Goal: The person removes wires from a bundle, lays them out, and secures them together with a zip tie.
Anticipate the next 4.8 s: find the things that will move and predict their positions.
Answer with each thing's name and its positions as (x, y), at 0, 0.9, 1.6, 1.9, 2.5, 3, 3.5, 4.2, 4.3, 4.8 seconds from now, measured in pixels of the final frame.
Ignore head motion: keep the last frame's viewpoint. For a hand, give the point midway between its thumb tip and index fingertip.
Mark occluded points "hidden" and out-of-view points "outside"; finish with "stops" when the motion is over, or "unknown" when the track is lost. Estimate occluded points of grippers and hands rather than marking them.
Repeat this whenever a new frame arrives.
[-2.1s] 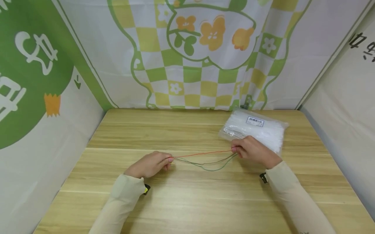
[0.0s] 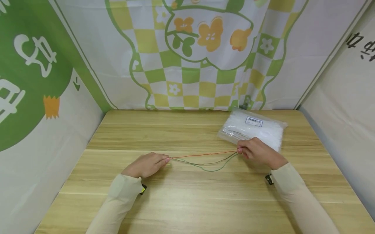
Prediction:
red wire: (203, 154) (202, 153) (203, 162) (205, 160) (207, 158) (204, 162) stops
left hand: (165, 159) (158, 160) (157, 163) (152, 163) (158, 166) (165, 167) (177, 166) (186, 163) (187, 163) (194, 162)
right hand: (234, 150) (236, 150) (232, 154) (230, 154) (231, 150) (226, 153) (222, 152) (207, 158) (205, 158) (199, 161)

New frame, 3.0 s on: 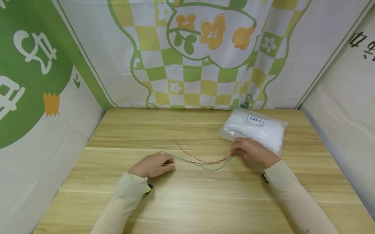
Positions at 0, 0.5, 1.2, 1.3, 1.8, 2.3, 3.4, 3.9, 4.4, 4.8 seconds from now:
left hand: (166, 166) (178, 165) (187, 162) (188, 162) (194, 161) (198, 159) (195, 159) (193, 158) (186, 157) (186, 154)
right hand: (226, 152) (223, 151) (208, 157) (206, 157) (200, 160) (200, 160) (204, 159) (202, 157) (215, 153) (208, 156)

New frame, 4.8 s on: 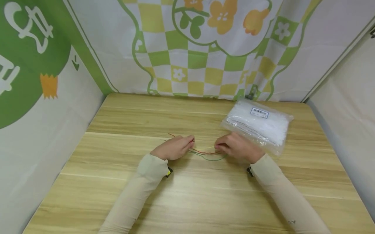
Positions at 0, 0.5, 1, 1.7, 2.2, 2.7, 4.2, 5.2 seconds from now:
left hand: (187, 145) (186, 145) (184, 146) (180, 139) (182, 139) (183, 141) (185, 146) (187, 146)
right hand: (210, 148) (215, 145) (218, 144) (219, 146) (223, 144) (225, 144) stops

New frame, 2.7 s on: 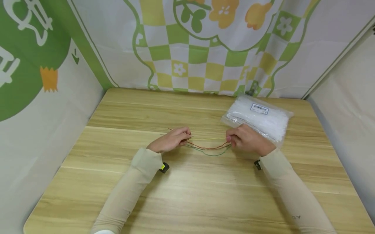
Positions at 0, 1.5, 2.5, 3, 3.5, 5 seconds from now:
yellow wire: (208, 139) (209, 140) (210, 141) (207, 138) (208, 137) (208, 147)
left hand: (184, 137) (185, 142) (187, 141) (177, 136) (176, 138) (179, 142)
right hand: (224, 139) (226, 141) (225, 142) (230, 139) (233, 137) (231, 144)

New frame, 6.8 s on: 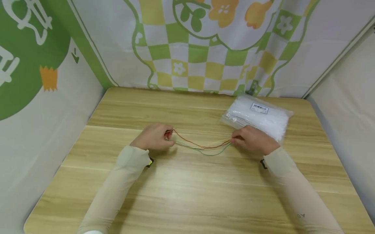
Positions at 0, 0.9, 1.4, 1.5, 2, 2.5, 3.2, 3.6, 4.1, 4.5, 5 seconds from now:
left hand: (166, 140) (184, 141) (195, 144) (197, 143) (188, 144) (193, 145) (187, 140) (183, 141) (187, 141) (185, 138) (187, 132)
right hand: (227, 142) (209, 138) (198, 140) (198, 140) (210, 137) (205, 138) (217, 131) (220, 132) (222, 133) (221, 135) (227, 133)

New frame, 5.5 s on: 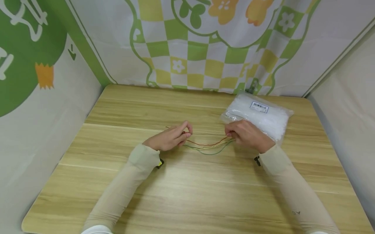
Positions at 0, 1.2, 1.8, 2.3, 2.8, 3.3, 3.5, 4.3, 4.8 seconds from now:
left hand: (186, 134) (177, 137) (173, 138) (171, 139) (176, 139) (171, 141) (170, 139) (175, 137) (172, 130)
right hand: (226, 134) (233, 132) (235, 131) (235, 132) (236, 133) stops

